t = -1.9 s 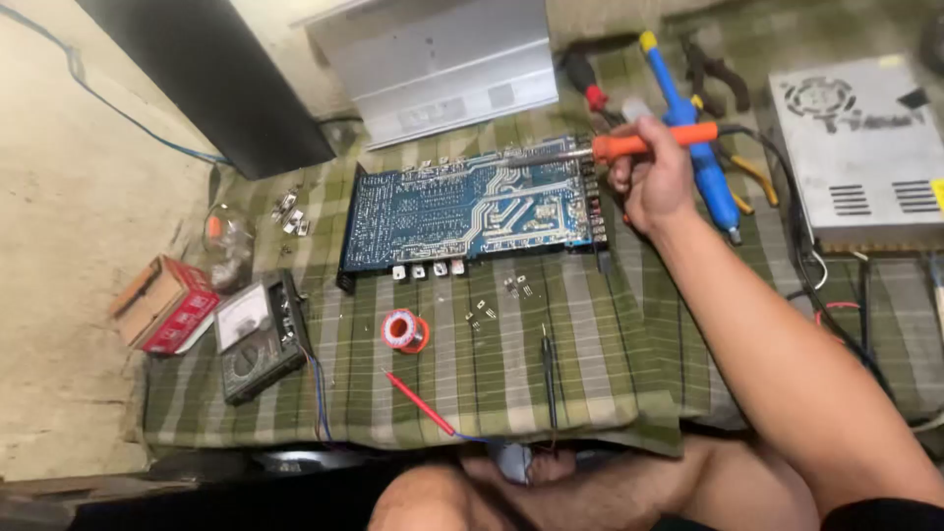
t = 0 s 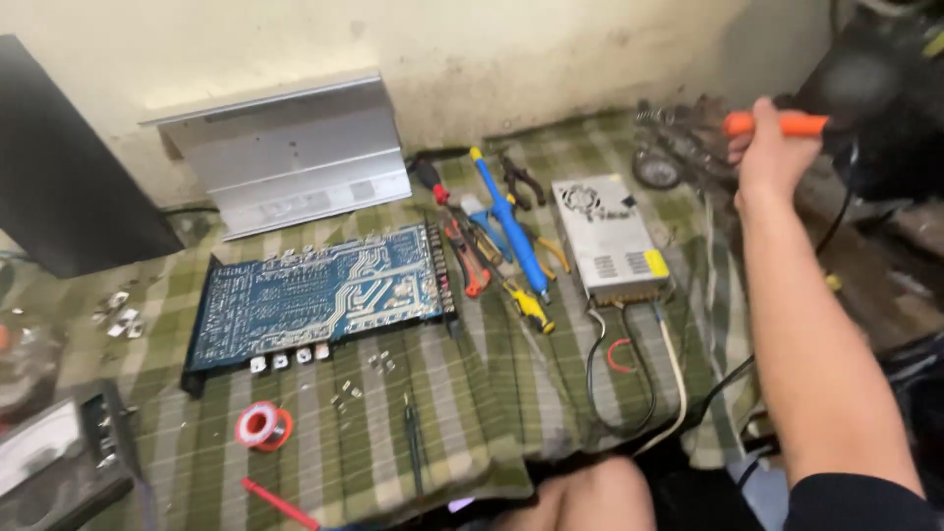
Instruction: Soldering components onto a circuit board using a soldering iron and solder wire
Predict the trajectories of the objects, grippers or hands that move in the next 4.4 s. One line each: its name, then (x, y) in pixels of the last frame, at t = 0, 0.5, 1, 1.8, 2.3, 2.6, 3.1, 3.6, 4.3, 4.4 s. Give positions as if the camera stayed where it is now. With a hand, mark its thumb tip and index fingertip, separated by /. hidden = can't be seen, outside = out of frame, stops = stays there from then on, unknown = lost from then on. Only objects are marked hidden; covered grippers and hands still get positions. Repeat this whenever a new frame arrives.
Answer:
orange soldering iron: (749, 124) (674, 142) stops
blue circuit board: (322, 302) (322, 302) (322, 302) (322, 302) (318, 290) (315, 277) (290, 282) stops
red solder wire spool: (264, 426) (264, 426) (213, 426) hidden hidden hidden (130, 432) stops
right hand: (765, 100)/(761, 119) (694, 133)/(671, 143) (341, 392)/(311, 402) (436, 257)/(445, 253) (473, 203)/(473, 205) (445, 177)/(451, 177) (321, 198)/(313, 192) (328, 204)/(322, 200) (319, 211)/(310, 209) (318, 213)/(309, 210)

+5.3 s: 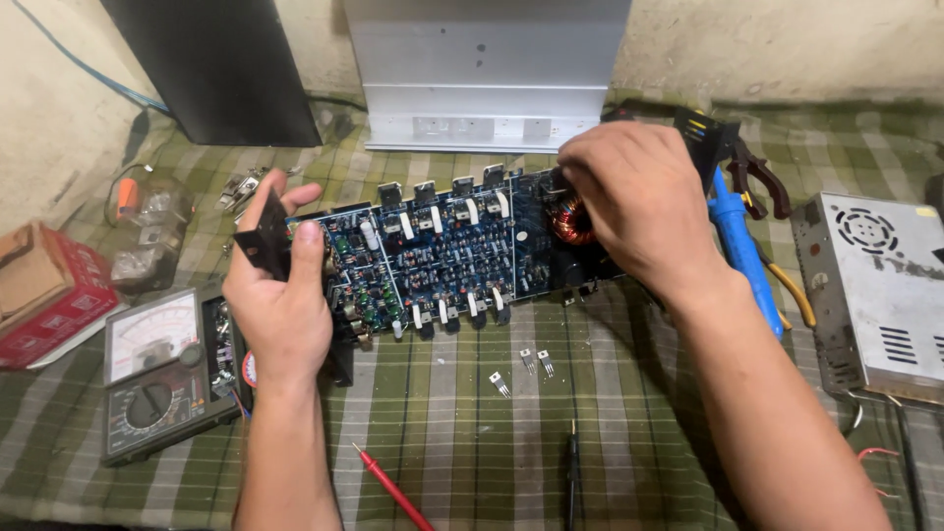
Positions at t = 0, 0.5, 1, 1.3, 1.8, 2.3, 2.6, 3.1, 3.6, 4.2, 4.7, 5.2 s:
blue circuit board: (479, 248) (483, 248) (498, 256) (503, 264) (516, 382) (504, 402) (501, 398) (481, 260) (473, 248) stops
small three-legged transistor: hidden hidden hidden hidden (592, 405) (569, 486) (559, 476) (515, 321) (513, 310) stops
left hand: (310, 222)/(272, 174) (311, 224)/(273, 177) (284, 213)/(225, 189) (584, 337)/(565, 291) (612, 443)/(607, 408) (571, 509)/(585, 506) (571, 501)/(584, 504) (512, 331)/(520, 325) (511, 324)/(510, 314) (513, 325)/(514, 317) (515, 322)/(518, 323) (524, 352)/(508, 340)
right hand: (566, 165)/(565, 161) (565, 165)/(560, 155) (588, 200)/(579, 190) (594, 231)/(589, 220) (636, 483)/(639, 468) outside (709, 452)/(699, 401) (624, 296)/(641, 266) (612, 278)/(627, 251) (618, 280)/(632, 252) (618, 277)/(632, 250) (677, 280)/(676, 250)

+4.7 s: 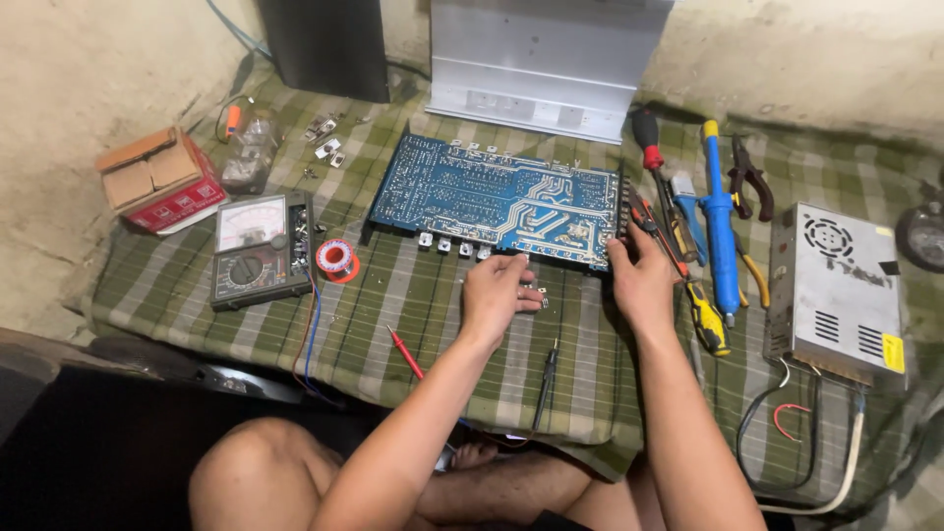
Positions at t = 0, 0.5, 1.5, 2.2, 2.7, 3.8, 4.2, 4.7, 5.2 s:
orange soldering iron: outside outside (777, 207) (584, 242) (669, 233) (661, 250) stops
red solder wire spool: (336, 260) (336, 260) (440, 247) (513, 291) (479, 275) (497, 289) (496, 288) (500, 288) (503, 285)
left hand: (521, 258)/(523, 264) (524, 275)/(514, 272) (452, 249)/(436, 221) (539, 291)/(540, 280) (506, 262)/(502, 268) (518, 273)/(507, 290) stops
right hand: (608, 239)/(625, 222) (650, 242)/(655, 221) (662, 291)/(654, 293) (568, 243)/(564, 231) (685, 222)/(671, 228) (681, 231)/(675, 240) stops

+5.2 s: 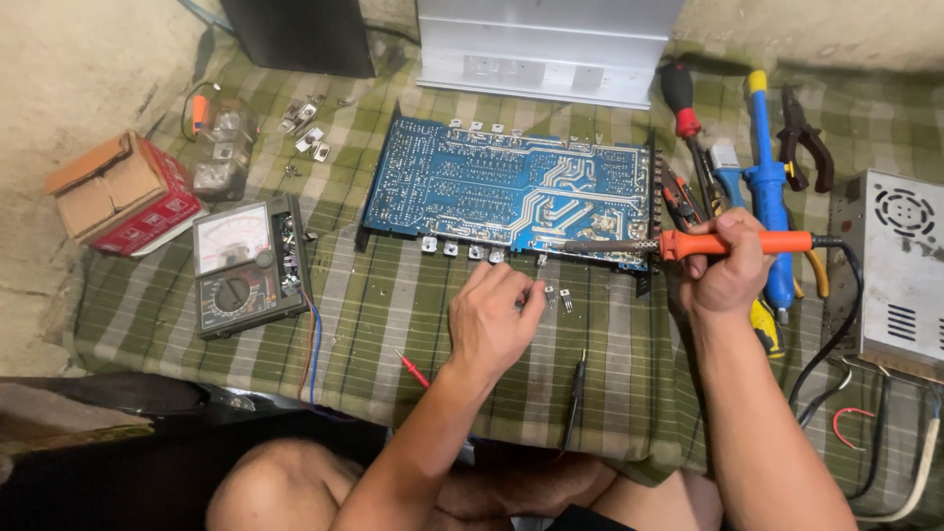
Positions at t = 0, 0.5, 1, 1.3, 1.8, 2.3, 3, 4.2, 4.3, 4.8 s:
red solder wire spool: (522, 301) (513, 305) (431, 314) (387, 319) stops
left hand: (539, 280)/(529, 298) (531, 281)/(523, 293) (442, 277)/(414, 261) (540, 295)/(522, 267) (539, 272)/(537, 269) (543, 276)/(541, 265) stops

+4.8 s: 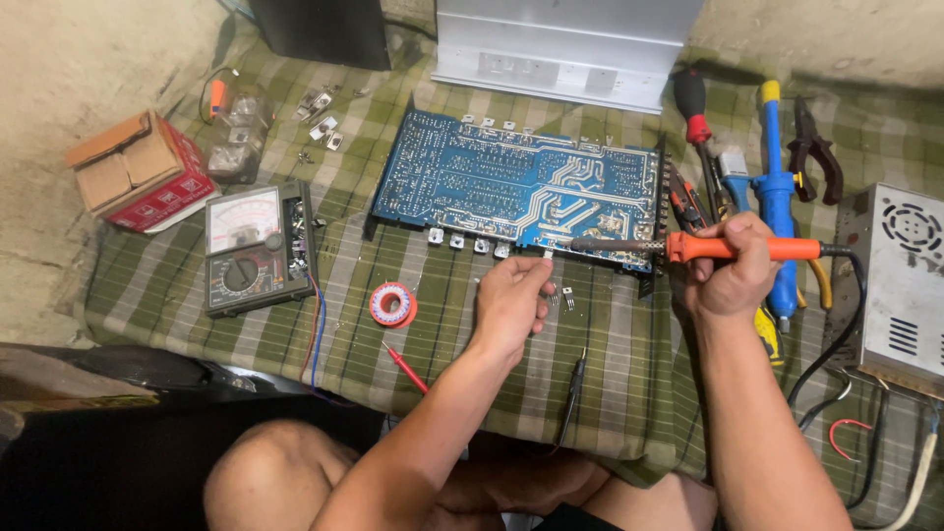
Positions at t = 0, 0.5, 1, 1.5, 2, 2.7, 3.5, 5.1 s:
right hand: (735, 228)/(723, 239) (738, 228)/(728, 235) (744, 228)/(726, 239) (744, 227)/(724, 239) (745, 225)/(727, 236) (747, 219)/(731, 229) (729, 215)/(707, 224) unknown

